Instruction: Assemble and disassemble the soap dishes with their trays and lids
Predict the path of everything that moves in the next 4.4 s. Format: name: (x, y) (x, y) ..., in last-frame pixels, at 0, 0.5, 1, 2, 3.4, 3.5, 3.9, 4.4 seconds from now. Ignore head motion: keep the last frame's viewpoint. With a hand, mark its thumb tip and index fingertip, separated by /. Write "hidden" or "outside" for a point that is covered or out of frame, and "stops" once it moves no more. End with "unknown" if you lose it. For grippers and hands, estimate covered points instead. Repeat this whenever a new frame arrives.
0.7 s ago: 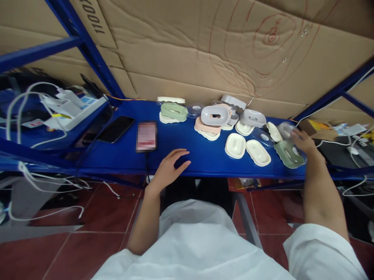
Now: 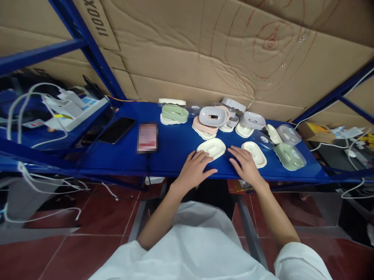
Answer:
cream soap dish base: (211, 149) (195, 153) (195, 160) (195, 163) (194, 161) (196, 161) stops
grey slotted soap tray: (213, 116) (215, 116) (194, 151) (193, 156) (193, 158) (196, 158) (198, 157) (199, 159)
clear lid with sticker: hidden hidden hidden (191, 138) (193, 155) (196, 156) (198, 156) (199, 158)
cream soap dish base: (255, 154) (255, 154) (255, 154) (255, 154) (255, 154) (255, 154) (246, 153) (228, 154)
clear lid with sticker: (262, 140) (262, 140) (262, 140) (262, 140) (262, 140) (262, 140) (262, 140) (250, 143)
left hand: (216, 170)/(214, 161) (186, 162)/(187, 157) (189, 164)/(191, 156) (189, 167)/(184, 160) (190, 167)/(188, 153) (190, 167)/(187, 154) (191, 167)/(190, 154) (192, 169)/(191, 156)
right hand: (231, 160)/(226, 149) (221, 127)/(217, 123) (202, 165)/(196, 158) (209, 133)/(198, 128) (201, 171)/(197, 154) (214, 163)/(215, 145) (250, 146)/(255, 140) (230, 152)/(230, 138)

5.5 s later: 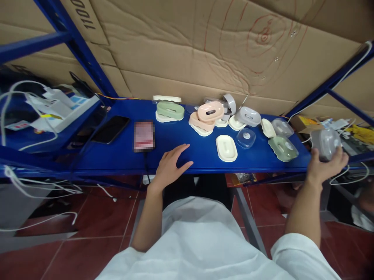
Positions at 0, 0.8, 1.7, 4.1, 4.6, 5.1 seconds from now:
grey slotted soap tray: (325, 144) (300, 152) stops
clear lid with sticker: (326, 142) (301, 151) stops
cream soap dish base: (226, 148) (208, 155) (197, 155) hidden hidden hidden
grey slotted soap tray: (248, 116) (249, 115) (197, 147) (260, 111) (263, 117) (263, 117)
clear lid with sticker: (246, 138) (246, 138) (246, 138) (261, 110) (264, 116) (264, 116)
left hand: (191, 161)/(190, 146) (208, 165)/(210, 163) (192, 161)/(194, 153) stops
right hand: (307, 148)/(338, 146) (249, 123)/(251, 116) (204, 160)/(195, 154) (260, 106)/(264, 107) (262, 117)/(268, 114) (262, 129)/(262, 129)

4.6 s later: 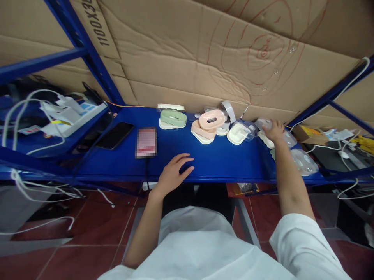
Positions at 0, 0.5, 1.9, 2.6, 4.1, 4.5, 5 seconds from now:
cream soap dish base: (266, 138) (264, 136) (196, 157) (192, 161) (202, 157) hidden hidden
pink slotted soap tray: (212, 119) (212, 119) (212, 119) (200, 147) (203, 149) (241, 149) (254, 137)
clear lid with sticker: hidden hidden hidden hidden (204, 144) (242, 148) (255, 135)
left hand: (192, 167)/(193, 161) (192, 167)/(194, 161) (191, 167)/(192, 165) (189, 167)/(189, 151) (194, 164)/(190, 149) (194, 163)/(196, 149) (202, 151)/(210, 147)
right hand: (263, 126)/(269, 123) (263, 138)/(263, 137) (255, 147)/(258, 137) (209, 158)/(205, 152) (211, 165)/(207, 151) (244, 170)/(249, 157) (226, 139)/(223, 130)

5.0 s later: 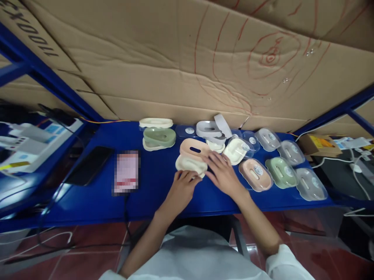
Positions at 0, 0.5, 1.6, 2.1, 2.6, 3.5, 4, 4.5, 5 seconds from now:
pink slotted soap tray: (195, 149) (190, 169) (195, 173) (195, 174) (194, 177) (195, 181) (250, 134) (248, 137) (249, 138)
cream soap dish base: (191, 165) (191, 182) (195, 176) (195, 177) (195, 180) (196, 183) hidden hidden hidden
clear lid with sticker: hidden (238, 147) (212, 159) (194, 172) (194, 175) (195, 178) (252, 133) (249, 136) (250, 137)
cream soap dish base: (236, 151) (236, 151) (236, 151) (236, 151) (236, 151) (236, 151) (236, 151) (220, 164) (206, 172)
left hand: (193, 180)/(202, 173) (187, 185)/(190, 172) (190, 185)/(186, 163) (191, 187)/(186, 165) (190, 190)/(186, 169) (190, 193)/(185, 172) (201, 189)/(203, 170) (216, 194)/(220, 184) (200, 194)/(204, 187)
right hand: (220, 164)/(217, 153) (205, 184)/(190, 181) (218, 170)/(217, 155) (203, 185)/(198, 170) (202, 191)/(197, 174) (203, 183)/(203, 156) (246, 137)/(258, 130) (240, 140)/(254, 129) (248, 145)/(256, 135)

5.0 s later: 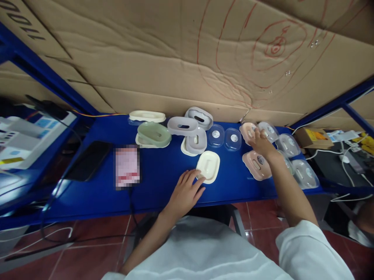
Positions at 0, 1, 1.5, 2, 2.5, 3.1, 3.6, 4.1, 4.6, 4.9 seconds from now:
cream soap dish base: (207, 166) (204, 167) (204, 168) (204, 168) (204, 168) (201, 172) (185, 175) (191, 182) stops
grey slotted soap tray: (196, 141) (196, 141) (196, 141) (196, 141) (196, 141) (196, 141) (203, 145) (195, 173) (193, 174) (194, 178)
left hand: (203, 187)/(206, 180) (199, 184)/(200, 180) (199, 184)/(200, 181) (199, 184)/(200, 181) (199, 184)/(200, 180) (202, 188)/(196, 185) (185, 189)/(183, 187) (188, 188)/(192, 174) (190, 189)/(191, 180) (190, 191)/(190, 179)
right hand: (249, 140)/(256, 129) (252, 144)/(252, 132) (255, 145)/(250, 134) (249, 137)/(255, 126) (250, 139)/(253, 128) (244, 138)/(248, 126) (205, 161)/(203, 151) (205, 192)/(199, 181) (215, 145)/(216, 139) (209, 137)/(219, 134)

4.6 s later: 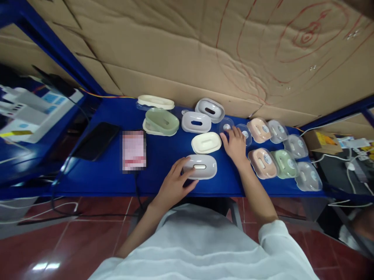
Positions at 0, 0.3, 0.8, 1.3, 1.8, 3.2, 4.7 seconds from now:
grey slotted soap tray: (199, 166) (200, 169) (203, 171) (201, 173) (200, 173) (202, 173) (245, 126)
clear lid with sticker: (227, 127) (226, 129) (228, 128) (203, 170) (201, 171) (203, 172) (247, 125)
clear lid with sticker: (245, 135) (245, 135) (245, 135) (245, 135) (245, 135) (235, 137) (235, 144)
cream soap dish base: (206, 142) (206, 142) (206, 142) (206, 142) (206, 142) (206, 142) (198, 167)
left hand: (194, 179)/(196, 171) (194, 182)/(195, 170) (196, 185)/(195, 165) (195, 190)/(200, 174) (194, 191)/(195, 177) (195, 187)/(194, 176) (186, 180)/(192, 178)
right hand: (223, 139)/(225, 133) (218, 130)/(228, 128) (225, 132)/(232, 128) (209, 191)/(201, 181) (209, 190)/(200, 181) (229, 144)/(236, 137) (204, 139)/(197, 131)

